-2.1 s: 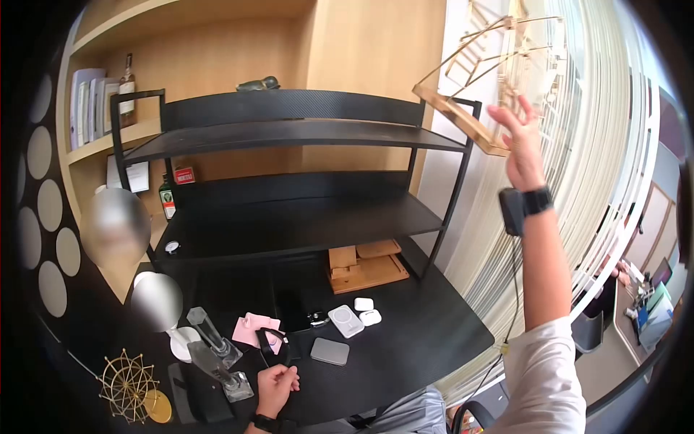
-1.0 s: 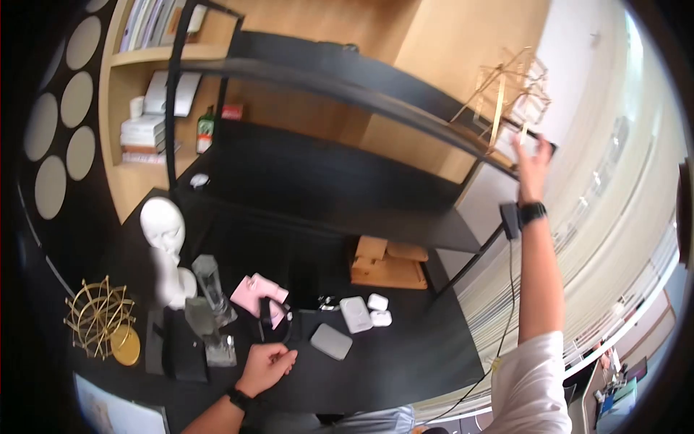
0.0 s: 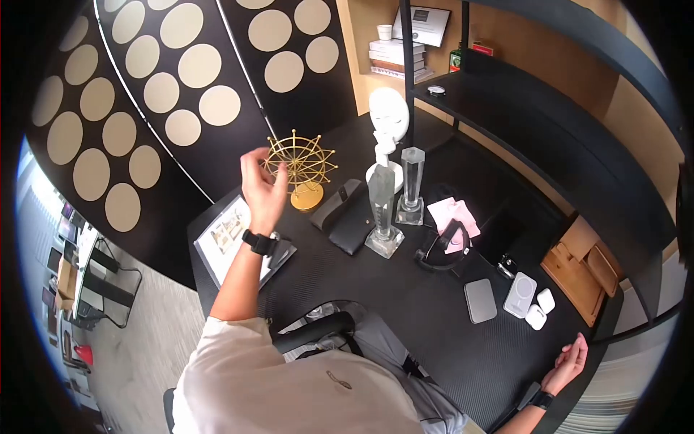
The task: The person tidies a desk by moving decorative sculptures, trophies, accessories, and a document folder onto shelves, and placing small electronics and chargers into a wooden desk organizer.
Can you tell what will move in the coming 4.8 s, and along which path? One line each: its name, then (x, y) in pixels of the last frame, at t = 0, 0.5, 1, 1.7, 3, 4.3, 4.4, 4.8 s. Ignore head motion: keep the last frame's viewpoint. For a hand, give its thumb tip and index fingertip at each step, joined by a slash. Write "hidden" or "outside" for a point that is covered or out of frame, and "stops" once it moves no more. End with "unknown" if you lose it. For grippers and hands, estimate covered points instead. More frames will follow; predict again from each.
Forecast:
gold Ferris wheel with round base: (299, 166) (290, 154) outside outside hidden outside stops
crystal trophy with slanted top: (382, 212) (382, 212) (382, 212) (382, 212) (382, 212) hidden outside outside
left hand: (281, 167)/(270, 152) (285, 149)/(276, 133) unknown
right hand: (580, 340)/(580, 333) (576, 343)/(572, 339) (576, 343)/(572, 341) (573, 342)/(569, 342) (572, 337)/(569, 334) (569, 343)/(568, 340) stops

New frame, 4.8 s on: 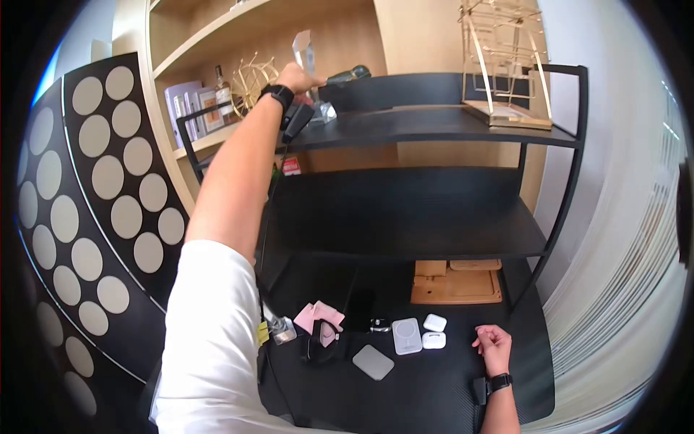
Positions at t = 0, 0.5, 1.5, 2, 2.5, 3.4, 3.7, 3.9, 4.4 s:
crystal trophy with slanted top: (310, 78) (311, 83) (313, 93) stops
crystal column trophy: (274, 321) (274, 321) (261, 218) (301, 195) (312, 182) (312, 179) (312, 179) (314, 180) (322, 173)
left hand: (325, 78)/(313, 82) (241, 289)/(227, 278) (280, 226)/(273, 227) (307, 199)/(304, 190) (322, 209)/(311, 192) (316, 186)/(312, 178) (319, 193)/(317, 187) (321, 196)/(306, 190) (330, 186)/(315, 185)

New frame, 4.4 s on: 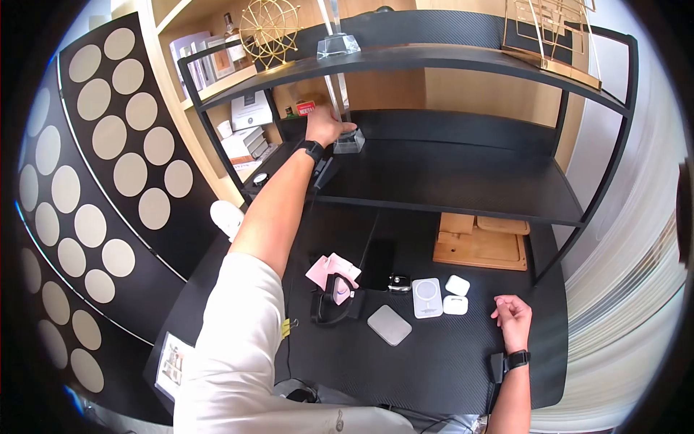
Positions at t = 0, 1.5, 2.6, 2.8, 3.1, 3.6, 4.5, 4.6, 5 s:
gray glasses case: hidden (246, 314) (382, 148) (365, 159) (365, 159) (364, 159) (359, 162) stops
black leather pouch: (265, 308) (265, 308) (406, 164) (411, 158) stops
left hand: (351, 127)/(334, 125) (248, 339)/(233, 310) (390, 150)/(365, 136) (432, 167)/(417, 146) (441, 206)/(421, 169) (417, 185)/(406, 149) (312, 293)/(307, 278) (315, 317)/(309, 290) (329, 324)/(322, 320)

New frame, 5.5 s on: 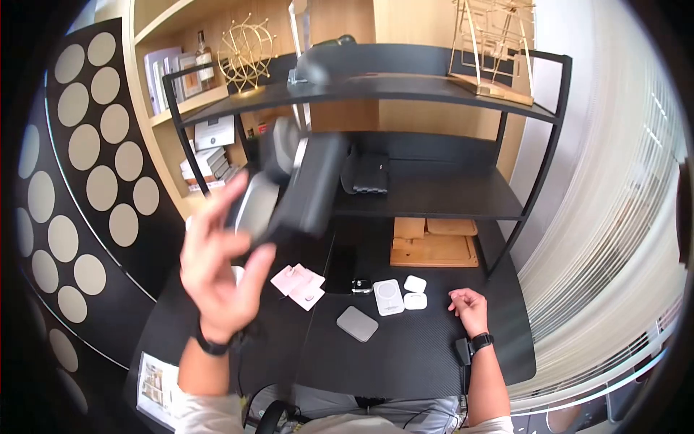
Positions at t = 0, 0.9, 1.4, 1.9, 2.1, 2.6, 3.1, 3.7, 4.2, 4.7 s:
black headset: (295, 182) (402, 76) hidden hidden hidden hidden hidden hidden (404, 69) (404, 69)
pink cloths: (298, 285) (298, 285) (298, 285) (304, 283) (306, 283) (312, 284) (314, 275) (300, 277) (270, 178) (287, 188)
left hand: (271, 244)/(254, 244) (405, 72)/(390, 53) (290, 281)/(279, 262) (315, 305)/(302, 274) (310, 303)/(303, 273) (315, 296)/(310, 272) (307, 284)/(313, 271) (301, 284)/(295, 275) (270, 186)/(267, 177) (282, 198)/(287, 181)

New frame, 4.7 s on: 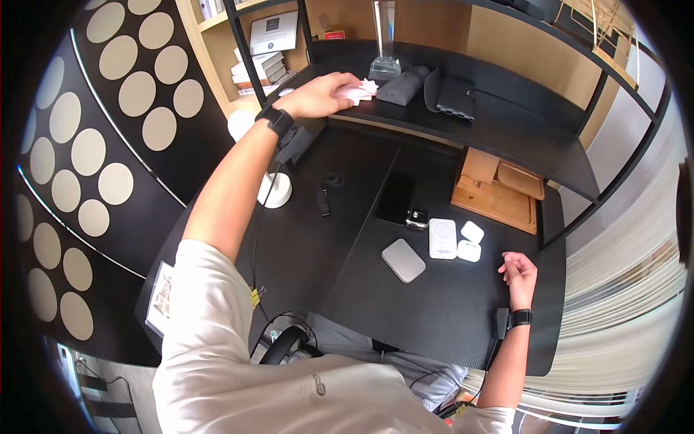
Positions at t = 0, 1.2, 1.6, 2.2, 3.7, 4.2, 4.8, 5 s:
black strap watch: (329, 190) (328, 192) (330, 199) (307, 64) (313, 92) stops
black smartphone: (396, 197) (396, 197) (396, 197) (396, 197) (396, 197) (389, 201) (480, 172) (484, 167)
left hand: (349, 102)/(359, 85) (325, 203)/(331, 187) (325, 206)/(324, 194) (318, 78)/(309, 75) (328, 194)/(329, 204) (335, 200)/(334, 210) stops
right hand: (507, 256)/(503, 256) (508, 255)/(504, 255) (508, 255)/(504, 255) (508, 255)/(503, 256) (479, 244)/(482, 234) (371, 196)/(410, 172) (491, 157)/(492, 163) (504, 157)/(502, 159)

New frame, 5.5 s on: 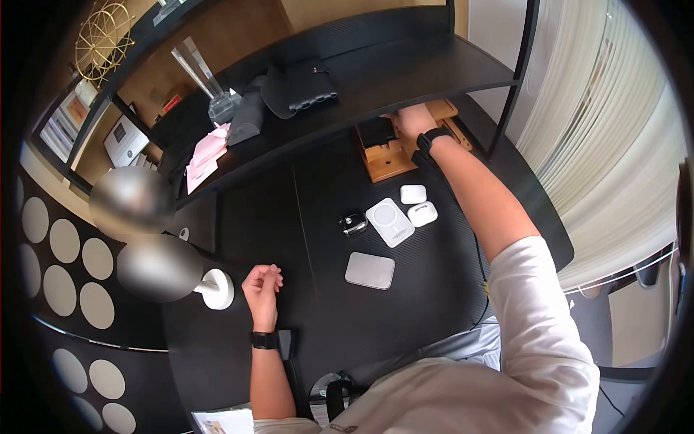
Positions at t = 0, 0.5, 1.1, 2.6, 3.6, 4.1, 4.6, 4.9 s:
white magnetic power bank: (389, 222) (389, 222) (392, 205) (414, 139) stops
black and silver smartwatch: (354, 224) (354, 224) (354, 224) (354, 224) (412, 116) stops
flat gray metal case: (370, 270) (370, 270) (370, 270) (370, 270) (370, 270) (370, 270) (369, 265) (441, 125)
right hand: (390, 109)/(385, 96) (393, 124)/(397, 116) (403, 228)/(389, 180) (370, 226)/(357, 203) (415, 119)/(410, 101) (417, 128)/(413, 110) (388, 282)/(376, 250) (448, 145)/(447, 131)

